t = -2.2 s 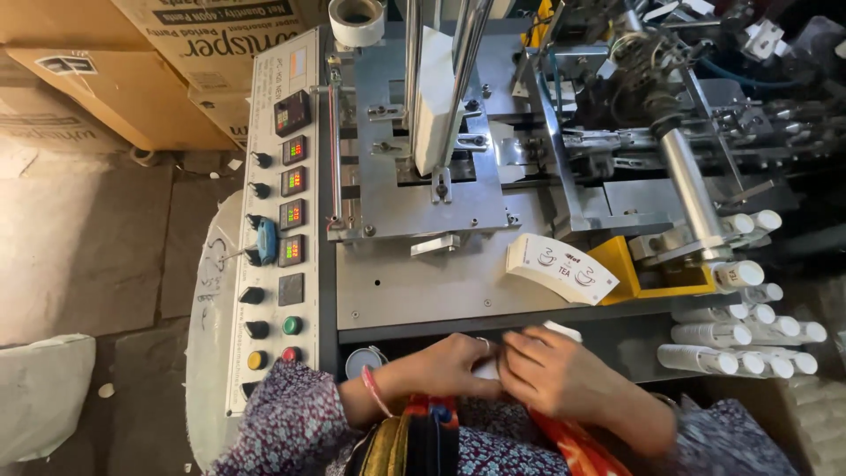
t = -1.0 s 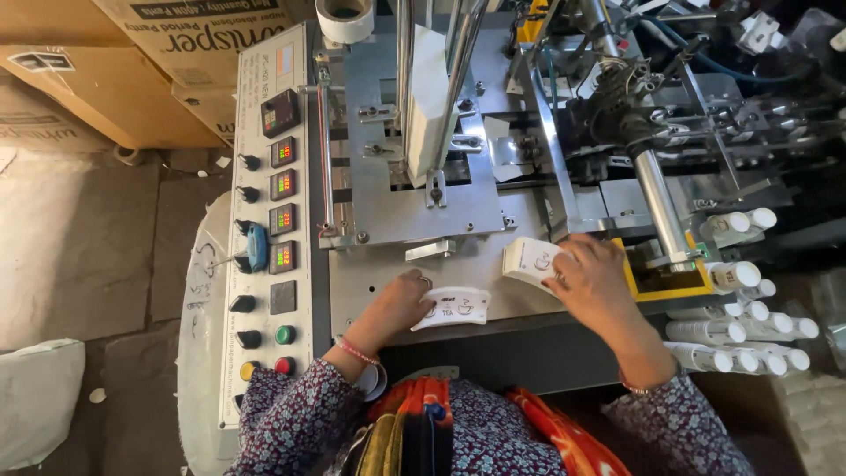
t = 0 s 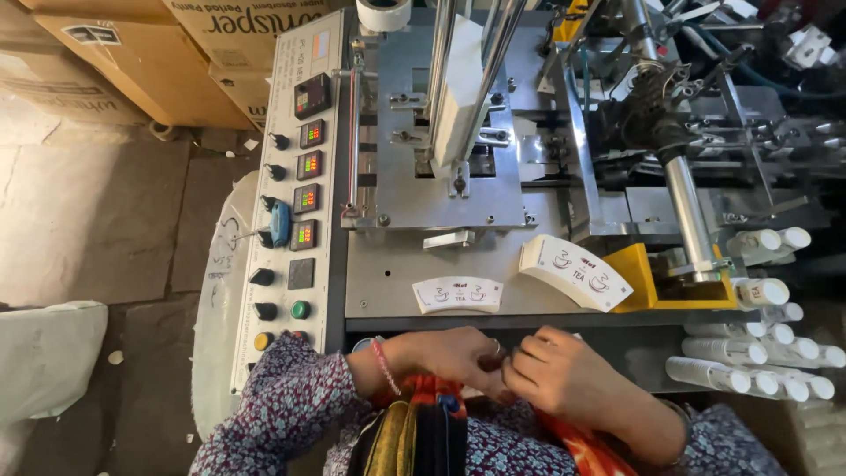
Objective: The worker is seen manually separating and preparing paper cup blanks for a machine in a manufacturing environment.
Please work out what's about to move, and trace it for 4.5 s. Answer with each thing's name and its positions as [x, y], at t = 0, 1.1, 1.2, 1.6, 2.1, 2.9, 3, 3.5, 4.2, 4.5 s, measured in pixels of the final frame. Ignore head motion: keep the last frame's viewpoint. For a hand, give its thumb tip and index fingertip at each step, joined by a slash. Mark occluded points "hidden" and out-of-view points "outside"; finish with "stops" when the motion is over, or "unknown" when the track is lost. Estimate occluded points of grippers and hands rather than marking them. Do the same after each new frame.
bunch of paper cup blanks: [486, 386] [467, 289] [470, 294] [477, 293] [472, 287] [472, 287] [472, 287] [472, 287] hidden hidden
bunch of paper cup blanks: hidden hidden hidden [571, 265] [507, 330] [507, 361] [501, 351] [480, 353] [473, 295] [480, 292]
left hand: [501, 396]/[490, 380] [475, 309]/[467, 284] [468, 314]/[460, 282] [472, 306]/[461, 278] [507, 344]/[510, 340] [511, 392]/[493, 372] [508, 382]/[497, 360] [485, 361]/[484, 349] [466, 316]/[452, 281] [476, 305]/[464, 274]
right hand: [523, 386]/[514, 368] [486, 293]/[480, 277] [489, 295]/[488, 280] [568, 286]/[573, 266] [534, 354]/[540, 338] [530, 374]/[528, 359] [529, 366]/[521, 347] [481, 331]/[503, 338] [522, 289]/[521, 280] [569, 287]/[574, 268]

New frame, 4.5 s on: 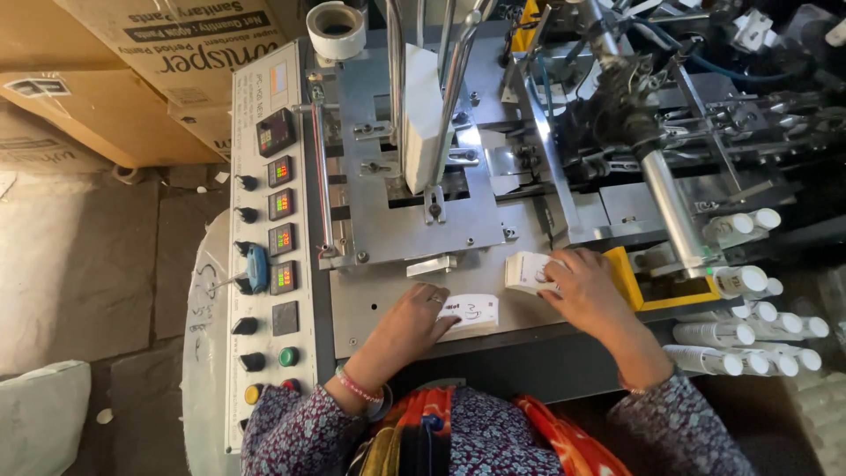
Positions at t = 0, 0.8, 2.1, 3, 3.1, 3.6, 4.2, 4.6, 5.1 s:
bunch of paper cup blanks: [459, 319] [459, 319] [453, 325] [462, 325] [469, 306] [456, 315] [410, 262] [408, 249] outside
bunch of paper cup blanks: [546, 271] [499, 385] [456, 296] hidden hidden hidden hidden hidden hidden
left hand: [460, 323]/[444, 292] [497, 402]/[481, 390] [462, 315]/[453, 311] [440, 327]/[446, 301] [449, 322]/[449, 294] [430, 308]/[434, 283] [428, 226]/[406, 177] [403, 225]/[381, 176] [374, 243]/[381, 242]
right hand: [550, 292]/[553, 272] [521, 390]/[514, 375] [465, 313]/[463, 282] [495, 331]/[479, 291] [488, 323]/[480, 279] [478, 331]/[470, 278] [424, 274]/[419, 272] [437, 266]/[433, 254] outside

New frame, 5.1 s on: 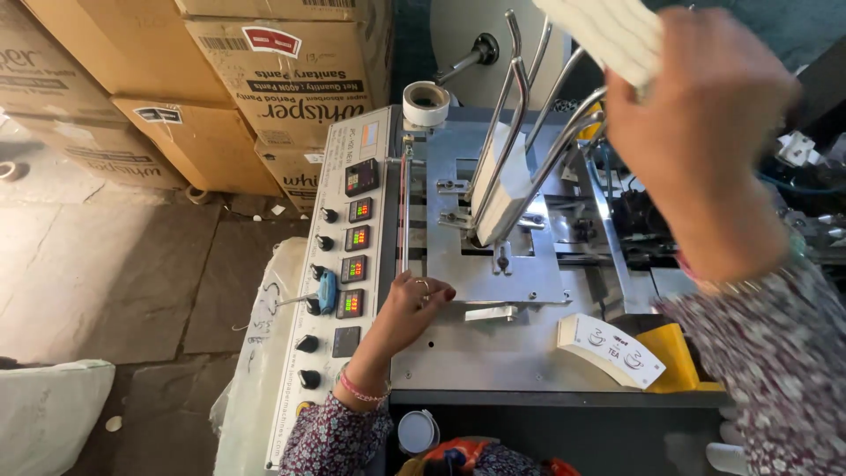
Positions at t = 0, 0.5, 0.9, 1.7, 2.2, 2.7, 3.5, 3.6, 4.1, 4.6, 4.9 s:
bunch of paper cup blanks: [611, 29] [533, 100] [536, 100] [519, 80] [538, 407] [513, 384] [508, 372] [505, 373] [486, 318] [524, 267] [660, 64]
left hand: [445, 294]/[449, 294] [458, 260]/[461, 266] [501, 114]/[484, 126] [418, 114]/[405, 95] [502, 391]/[524, 369] [488, 388]/[493, 365] [480, 377]/[484, 354] [482, 370]/[483, 346] [499, 308]/[486, 261] [430, 278]/[438, 277] [464, 323]/[459, 325]
right hand: [617, 92]/[645, 54] [570, 245]/[568, 224] [639, 348]/[635, 329] [606, 373]/[595, 364] [567, 398]/[519, 394] [525, 394]/[517, 359] [512, 403]/[517, 348] [507, 399]/[510, 355] [485, 336]/[468, 328] [546, 311]/[559, 298] [612, 97]/[646, 67]

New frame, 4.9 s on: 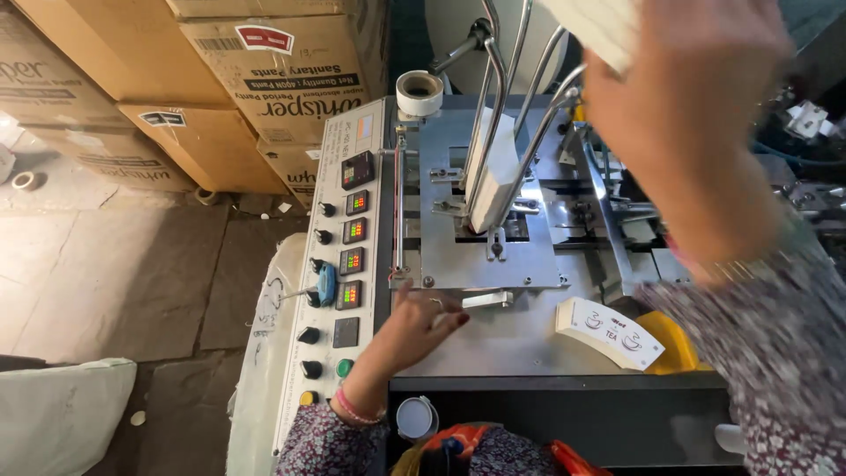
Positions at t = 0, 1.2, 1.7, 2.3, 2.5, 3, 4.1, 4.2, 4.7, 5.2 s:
bunch of paper cup blanks: hidden hidden [595, 335] [540, 414] [529, 433] [520, 418] [506, 361] [510, 360] [498, 362] [498, 362]
bunch of paper cup blanks: hidden hidden hidden hidden hidden hidden [598, 325] [605, 327] [525, 431] [521, 433]
left hand: [458, 309]/[454, 311] outside [521, 398]/[526, 399] [520, 426]/[516, 419] [528, 448]/[514, 432] [528, 442]/[522, 417] [496, 345]/[488, 342] [510, 355]/[501, 360] [517, 447]/[520, 438] [522, 453]/[511, 427]
right hand: [588, 70]/[619, 37] outside [595, 355]/[601, 338] [556, 428]/[553, 404] [548, 440]/[540, 424] [524, 423]/[537, 410] [601, 353]/[610, 336] [601, 360]/[611, 342] [539, 447]/[537, 428] [538, 448]/[525, 417]

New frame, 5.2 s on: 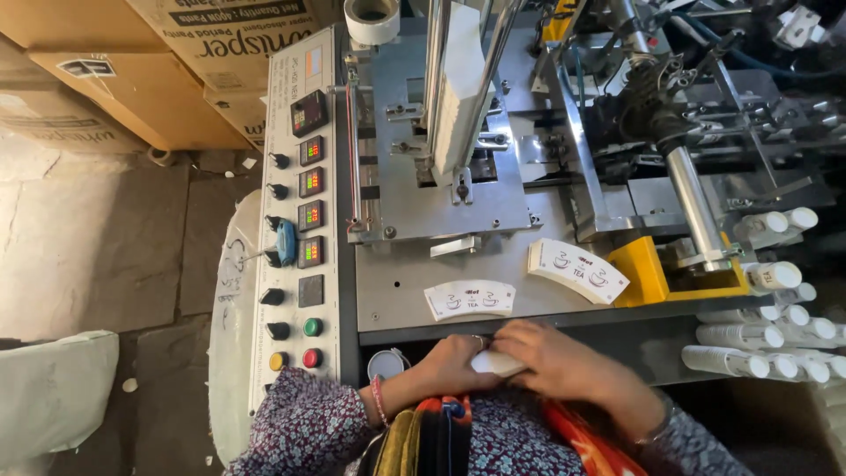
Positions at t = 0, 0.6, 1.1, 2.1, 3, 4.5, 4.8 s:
bunch of paper cup blanks: [496, 362] [482, 330] [478, 298] [468, 294] [468, 294] hidden hidden
bunch of paper cup blanks: hidden hidden hidden [502, 353] [479, 345] [479, 293] [477, 294]
left hand: [499, 380]/[489, 357] [481, 348]/[481, 327] [473, 318]/[462, 284] [495, 370]/[493, 360] [483, 358]/[483, 346] [475, 314]/[459, 275] [477, 316]/[459, 278]
right hand: [511, 375]/[498, 347] [487, 326]/[503, 322] [511, 289]/[513, 276] [518, 369]/[514, 352] [479, 325]/[500, 334] [654, 446]/[658, 462] [549, 380]/[560, 390]

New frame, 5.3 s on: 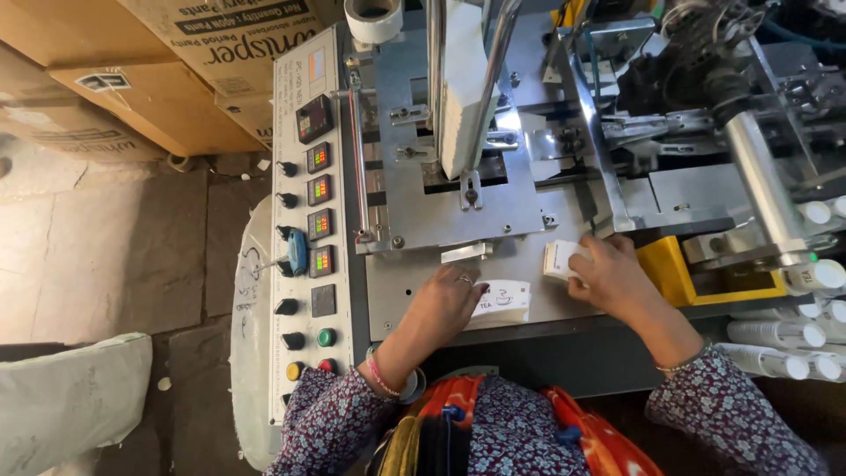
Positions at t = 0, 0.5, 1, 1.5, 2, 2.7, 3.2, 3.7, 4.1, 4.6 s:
bunch of paper cup blanks: [576, 260] [528, 340] [504, 361] [495, 356] [486, 295] [488, 291] [480, 290] [480, 290] [480, 290] hidden
bunch of paper cup blanks: hidden hidden hidden hidden hidden [581, 264] [505, 358] [501, 346] [499, 350] [483, 283]
left hand: [488, 298]/[473, 285] [513, 358]/[510, 352] [511, 389]/[497, 367] [497, 368]/[495, 348] [491, 315]/[473, 283] [488, 303]/[483, 297] [503, 375]/[502, 363] [510, 369]/[505, 341] [499, 361]/[494, 347] [490, 306]/[481, 271]
right hand: [574, 281]/[578, 267] [541, 362]/[545, 342] [530, 376]/[516, 356] [493, 335]/[515, 340] [498, 291]/[495, 273] [582, 293]/[587, 272] [527, 373]/[522, 352] [512, 357]/[511, 335] [497, 325]/[519, 330] [494, 287]/[497, 266]

